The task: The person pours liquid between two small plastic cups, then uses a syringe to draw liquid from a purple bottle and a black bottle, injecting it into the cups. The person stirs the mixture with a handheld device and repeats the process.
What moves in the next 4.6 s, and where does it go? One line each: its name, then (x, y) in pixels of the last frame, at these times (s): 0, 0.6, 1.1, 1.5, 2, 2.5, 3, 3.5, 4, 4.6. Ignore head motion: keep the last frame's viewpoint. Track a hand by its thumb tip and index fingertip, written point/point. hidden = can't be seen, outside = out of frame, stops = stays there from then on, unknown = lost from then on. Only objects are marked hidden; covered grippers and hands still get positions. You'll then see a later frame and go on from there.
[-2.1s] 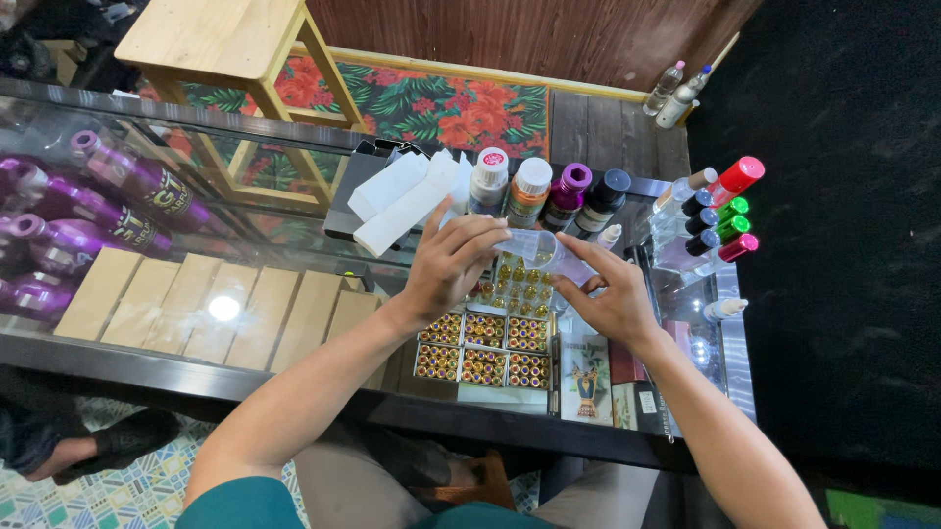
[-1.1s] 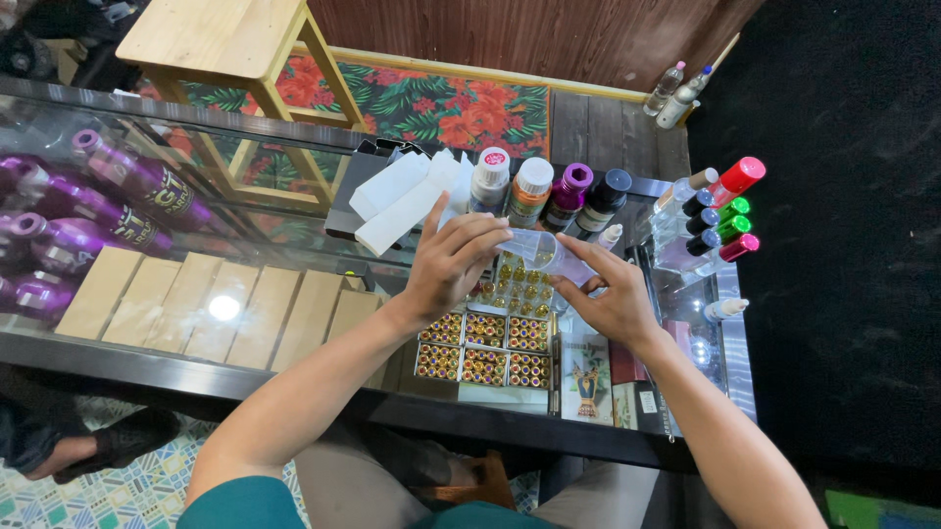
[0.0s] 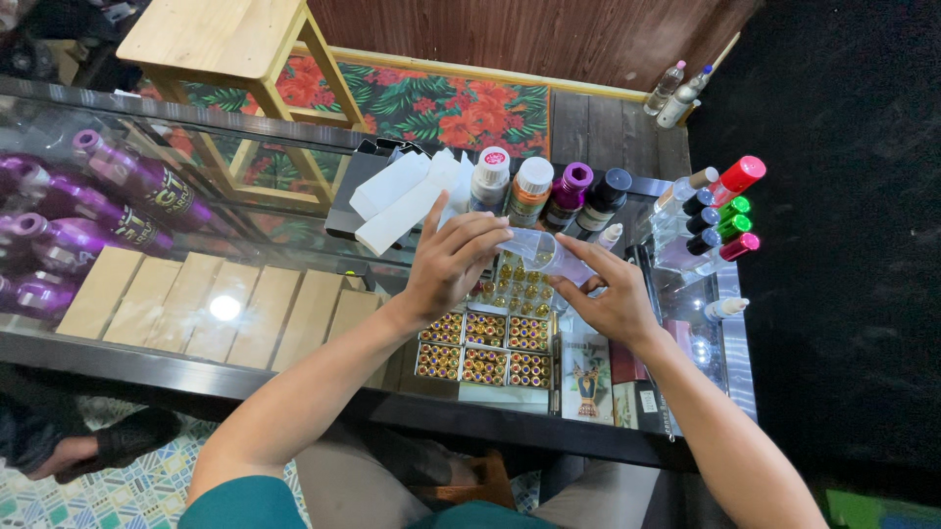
large translucent plastic measuring cup: (566, 262) (566, 261) (566, 261) (566, 262) (566, 263) (567, 264) (559, 264) (548, 266) (542, 260) (541, 258)
left hand: (502, 244)/(513, 230) (503, 244)/(514, 232) (502, 244)/(513, 231) (503, 244)/(514, 232) (500, 243)/(515, 232) (502, 243)/(516, 235) (512, 252)/(515, 229) (508, 245)/(502, 213) (500, 265)/(491, 260) (528, 291)/(530, 252)
right hand: (555, 276)/(558, 236) (554, 277)/(557, 236) (554, 276)/(557, 235) (553, 277)/(557, 236) (553, 276)/(557, 237) (551, 276)/(556, 238) (549, 279)/(559, 238) (552, 284)/(563, 220) (562, 276)/(567, 233) (632, 275)/(646, 263)

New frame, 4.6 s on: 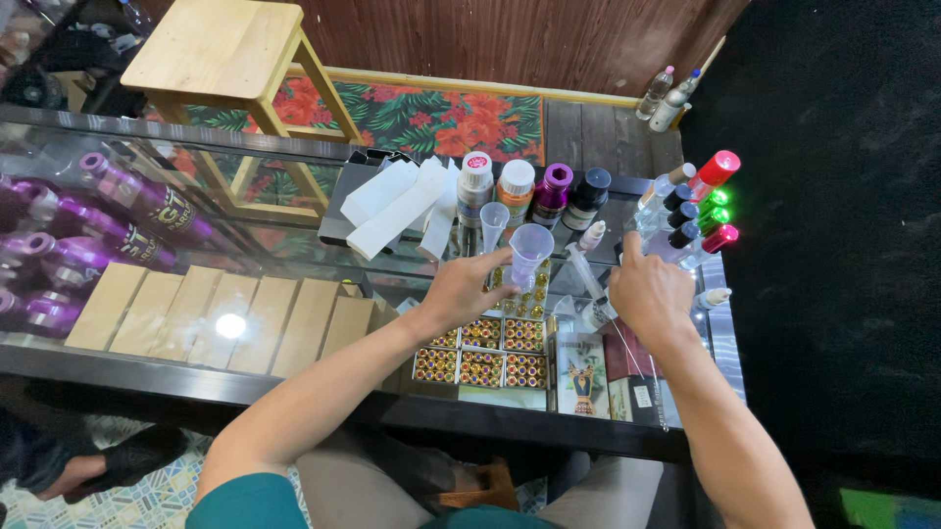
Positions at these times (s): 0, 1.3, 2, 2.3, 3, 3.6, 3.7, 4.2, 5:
large translucent plastic measuring cup: (526, 257) (495, 264) (505, 272) stops
black handheld electric mixer: (622, 256) (643, 228) (636, 237) (625, 239) stops
left hand: (514, 289)/(515, 252) (490, 287)/(492, 268) (495, 295)/(503, 260) stops
right hand: (617, 272)/(631, 259) (674, 223)/(647, 207) (680, 230)/(662, 207) (660, 230)/(650, 207) (620, 238)/(646, 202) (613, 248)/(643, 202) stops

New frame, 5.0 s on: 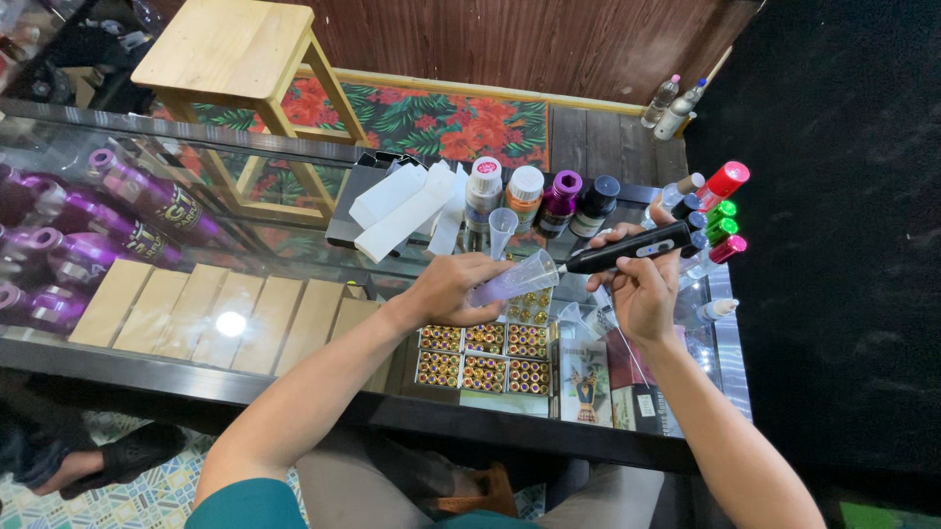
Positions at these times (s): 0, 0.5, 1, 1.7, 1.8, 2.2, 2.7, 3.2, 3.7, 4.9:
black handheld electric mixer: (628, 248) (627, 249) (627, 250) (628, 250) (627, 249) (629, 250) (630, 250) (641, 247) (667, 242) (625, 252)
left hand: (506, 303)/(513, 268) (507, 304)/(512, 267) (507, 303)/(513, 268) (507, 302)/(513, 268) (507, 303)/(513, 268) (507, 302)/(513, 269) (506, 304)/(513, 271) (502, 301)/(509, 263) (498, 299)/(500, 263) (504, 300)/(496, 282)
right hand: (620, 261)/(653, 213) (620, 261)/(651, 213) (619, 260)/(650, 215) (664, 252)/(655, 214) (669, 251)/(656, 213) (669, 249)/(655, 215) (667, 248)/(652, 220) (684, 242)/(665, 222) (713, 245)/(693, 224) (617, 270)/(638, 222)

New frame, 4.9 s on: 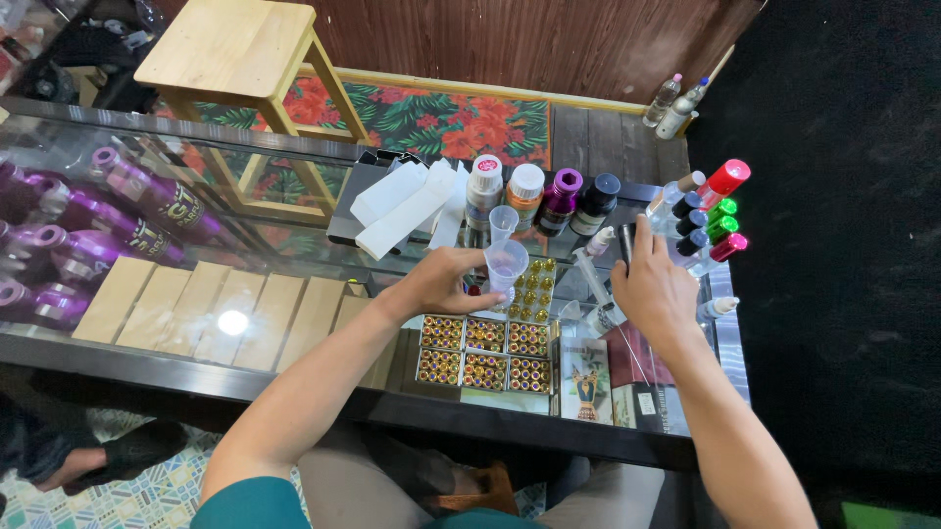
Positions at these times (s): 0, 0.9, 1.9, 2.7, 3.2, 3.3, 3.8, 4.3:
large translucent plastic measuring cup: (504, 272) (508, 269) (517, 253) (538, 226) stops
black handheld electric mixer: (626, 250) (622, 257) hidden (619, 276) stops
black bottle with white and green label: (594, 207) (594, 207) (591, 207) (594, 240) (556, 284) (539, 285) (519, 295) (507, 301)
black bottle cap: (607, 184) (607, 184) (603, 186) (594, 237) (560, 286) (556, 282) (547, 286) (542, 294)
left hand: (505, 297)/(496, 279) (498, 295)/(488, 286) (505, 290)/(502, 284) (528, 300)/(519, 264) (527, 306)/(519, 263) (528, 313)/(524, 262) (522, 323)/(526, 276) (516, 328)/(522, 283)
right hand: (618, 268)/(639, 219) (610, 273)/(627, 237) (590, 211)/(617, 166) (575, 240)/(604, 228) (541, 290)/(561, 270) (542, 290)/(564, 265) (536, 289)/(540, 266) (541, 302)/(530, 279)

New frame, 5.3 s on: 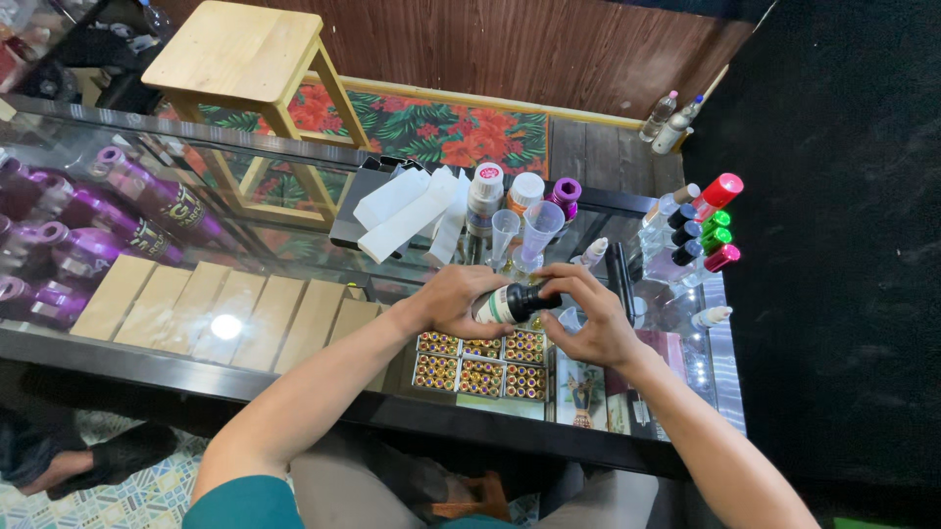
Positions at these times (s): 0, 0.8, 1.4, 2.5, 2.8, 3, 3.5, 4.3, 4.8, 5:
black bottle cap: (548, 297) (555, 288) hidden hidden hidden (550, 283) stops
clear syringe with long needle: (593, 291) (593, 291) (593, 291) (593, 291) hidden hidden hidden (585, 263) (620, 243) (623, 240)
right hand: (543, 310)/(539, 294) (542, 299)/(558, 272) (507, 293)/(543, 294) (508, 292)/(550, 306) (507, 307)/(556, 281) (533, 289)/(555, 283) (549, 282)/(555, 276) (584, 277)/(595, 263) (633, 242)/(640, 208) (654, 230)/(642, 212)

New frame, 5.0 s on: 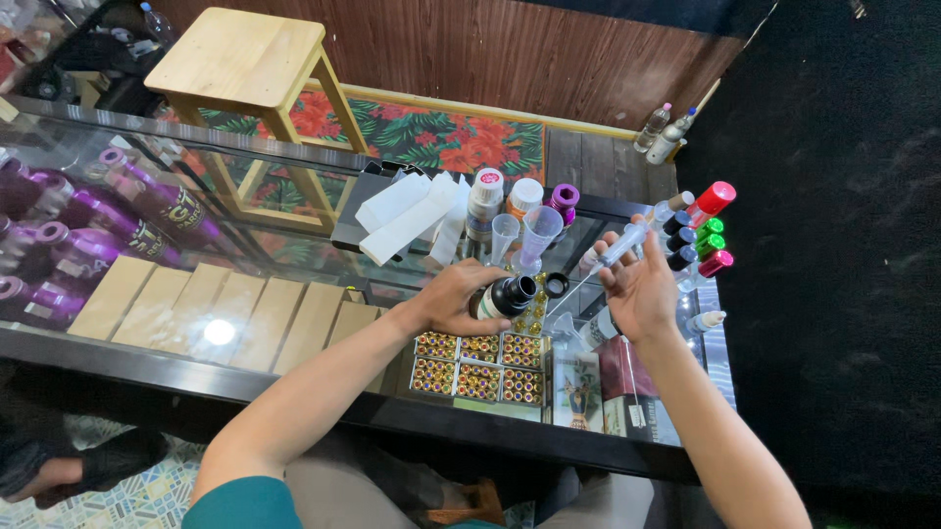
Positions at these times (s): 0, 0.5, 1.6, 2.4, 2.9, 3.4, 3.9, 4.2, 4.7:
black bottle with white and green label: (503, 297) (505, 303) (512, 307) (511, 307) (512, 307) (511, 307) (510, 302) (517, 303) (523, 295)
clear syringe with long needle: (620, 245) (628, 247) (595, 251) (593, 254) (603, 247) (611, 242) (622, 243) (638, 239) (642, 242)
left hand: (510, 327)/(519, 283) (513, 332)/(520, 291) (516, 334)/(517, 301) (517, 332)/(514, 302) (517, 334)/(516, 303) (518, 337)/(516, 302) (520, 334)/(520, 288) (524, 333)/(530, 286) (526, 324)/(525, 275)
right hand: (651, 236)/(639, 219) (669, 238)/(651, 218) (630, 228)/(606, 222) (643, 225)/(605, 222) (649, 223)/(603, 224) (657, 224)/(608, 221) (646, 225)/(646, 215) (664, 223)/(664, 213) (670, 226)/(669, 215)

